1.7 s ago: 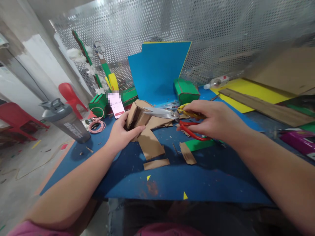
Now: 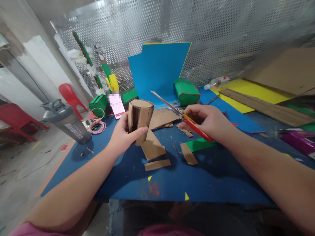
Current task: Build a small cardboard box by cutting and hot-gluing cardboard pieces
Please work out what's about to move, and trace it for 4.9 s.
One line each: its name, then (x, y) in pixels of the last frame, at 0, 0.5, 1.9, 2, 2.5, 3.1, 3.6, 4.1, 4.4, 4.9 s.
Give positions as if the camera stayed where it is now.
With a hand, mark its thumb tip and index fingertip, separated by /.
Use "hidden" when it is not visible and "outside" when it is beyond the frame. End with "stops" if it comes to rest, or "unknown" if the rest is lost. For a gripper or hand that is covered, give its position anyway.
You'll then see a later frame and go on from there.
cardboard cylinder box: (140, 118) (138, 119) (137, 119) (137, 119) (137, 118) (129, 114) (131, 115) (131, 115) (130, 118) (132, 129)
red and yellow scissors: (183, 115) (178, 117) (174, 119) (174, 120) (175, 122) (166, 141) (166, 145) stops
left hand: (148, 128)/(138, 114) (146, 126)/(136, 114) (146, 125)/(136, 114) (145, 125)/(136, 113) (146, 128)/(135, 113) (135, 123)/(119, 106) (142, 125)/(125, 110) (141, 124)/(126, 113) (138, 121)/(128, 111) (125, 121)/(141, 115)
right hand: (172, 129)/(190, 125) (168, 127)/(185, 123) (167, 129)/(176, 118) (167, 129)/(176, 118) (174, 127)/(177, 117) (173, 143)/(168, 135) (173, 148)/(168, 141) (171, 150)/(168, 142) stops

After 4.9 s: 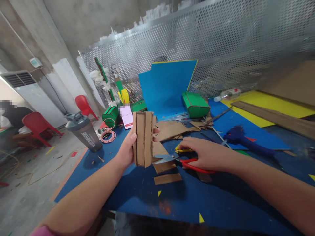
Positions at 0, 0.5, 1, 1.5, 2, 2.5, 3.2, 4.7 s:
cardboard cylinder box: (144, 138) (141, 137) (141, 137) (139, 135) (142, 134) (149, 127) (148, 127) (144, 140)
red and yellow scissors: (178, 157) (179, 158) (180, 158) (180, 158) (180, 159) (181, 160) (181, 160) (193, 151)
L-shaped cardboard sheet: (162, 132) (162, 132) (162, 132) (162, 132) (162, 132) (162, 132) (162, 132) (159, 138)
left hand: (138, 131)/(151, 125) (136, 122)/(148, 127) (134, 126)/(147, 127) (132, 123)/(143, 125) (140, 126)/(144, 125) (154, 135)/(145, 114) (153, 136)/(146, 117) (155, 131)/(151, 127)
right hand: (185, 163)/(179, 154) (184, 164)/(181, 155) (183, 166)/(180, 154) (184, 167)/(181, 154) (189, 167)/(182, 155) (181, 157)/(176, 144) (183, 170)/(177, 155) (177, 136)/(178, 130)

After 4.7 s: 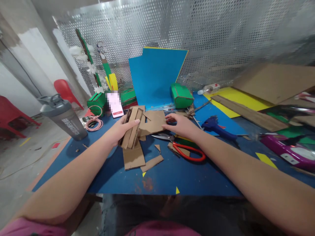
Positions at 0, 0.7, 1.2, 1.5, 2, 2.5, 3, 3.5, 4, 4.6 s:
cardboard cylinder box: (131, 128) (126, 123) (123, 120) (122, 118) (131, 124) (136, 128) (136, 133) (131, 107) (128, 101) hidden
L-shaped cardboard sheet: (145, 127) (144, 124) (147, 116) (148, 110) (168, 148) (155, 165) (153, 163) (144, 159) (138, 151) (141, 147)
left hand: (142, 119)/(138, 116) (133, 112)/(135, 117) (122, 107)/(129, 110) (123, 106)/(126, 109) (138, 119)/(131, 108) (144, 124)/(137, 111) (143, 117)/(140, 113) (142, 119)/(135, 111) (137, 120)/(132, 112) (131, 113)/(133, 113)
right hand: (162, 125)/(163, 120) (169, 115)/(173, 105) (179, 108)/(184, 101) (183, 101)/(188, 99) (182, 99)/(178, 102) (160, 140)/(154, 127) (159, 138)/(160, 131) (161, 156)/(158, 149) (162, 149)/(161, 144) (163, 141)/(164, 137)

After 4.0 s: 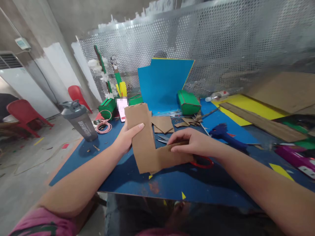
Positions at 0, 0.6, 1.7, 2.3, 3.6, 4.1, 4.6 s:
cardboard cylinder box: (138, 106) hidden (171, 128) (188, 122) hidden (150, 138) (149, 137)
L-shaped cardboard sheet: (147, 152) (148, 149) (166, 178) (154, 153) (132, 117) (149, 108) (151, 111)
left hand: (146, 124)/(141, 116) (140, 118)/(141, 117) (161, 135)/(162, 136) (151, 124)/(157, 126) unknown
right hand: (169, 153)/(168, 148) (170, 145)/(171, 141) (163, 152)/(154, 119) (172, 128)/(169, 115) (174, 120)/(174, 116) (164, 140)/(162, 132) (164, 143)/(164, 134)

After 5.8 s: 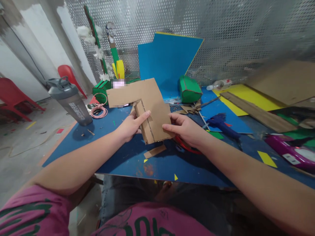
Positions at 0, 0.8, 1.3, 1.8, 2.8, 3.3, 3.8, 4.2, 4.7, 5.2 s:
cardboard cylinder box: (144, 123) (148, 130) (147, 128) (146, 129) (145, 127) (143, 121) (140, 116) (140, 115) (139, 115) (136, 113)
red and yellow scissors: (184, 144) (184, 144) (184, 144) (184, 144) (184, 144) (178, 131) (190, 129) (188, 137) (184, 135) (183, 134)
L-shaped cardboard sheet: (149, 95) (153, 107) (153, 108) (150, 103) (146, 103) (142, 101) (137, 98) (136, 98) (135, 96) (131, 91)
left hand: (152, 111)/(148, 109) (152, 109)/(156, 119) (151, 109)/(159, 120) (154, 110)/(155, 116) (147, 108)/(152, 113) (138, 105)/(149, 108) (136, 100)/(145, 104) (136, 100)/(144, 104) (135, 98)/(143, 102) (135, 97)/(140, 99)
right hand: (160, 128)/(159, 121) (158, 123)/(159, 119) (165, 111)/(165, 123) (159, 120)/(167, 128) (174, 110)/(176, 123) (183, 139)/(183, 132) (189, 136)/(196, 135) (180, 142)/(197, 152) (174, 140)/(191, 147) (173, 135)/(193, 150)

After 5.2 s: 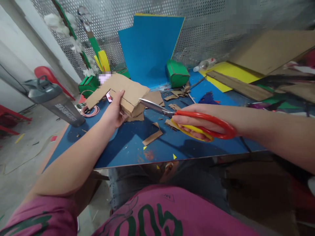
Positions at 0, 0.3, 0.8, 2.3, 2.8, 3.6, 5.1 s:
cardboard cylinder box: (127, 106) (125, 104) (124, 104) (135, 116) (113, 100) (104, 96) (136, 113)
red and yellow scissors: (173, 115) (174, 117) (175, 120) (159, 99) (159, 102) (158, 110) (164, 90)
L-shaped cardboard sheet: (118, 83) (113, 80) (111, 77) (134, 93) (96, 70) (77, 61) (135, 72)
left hand: (123, 88)/(129, 90) (122, 87)/(124, 88) (122, 86)/(123, 88) (132, 96)/(142, 100) (112, 82)/(113, 84) (101, 79)/(96, 78) (142, 99)/(137, 107)
right hand: (164, 118)/(185, 129) (161, 126)/(180, 128) (161, 133)/(183, 130) (147, 105)/(155, 106) (150, 112)/(162, 110) (152, 122)/(165, 116) (151, 104)/(160, 99)

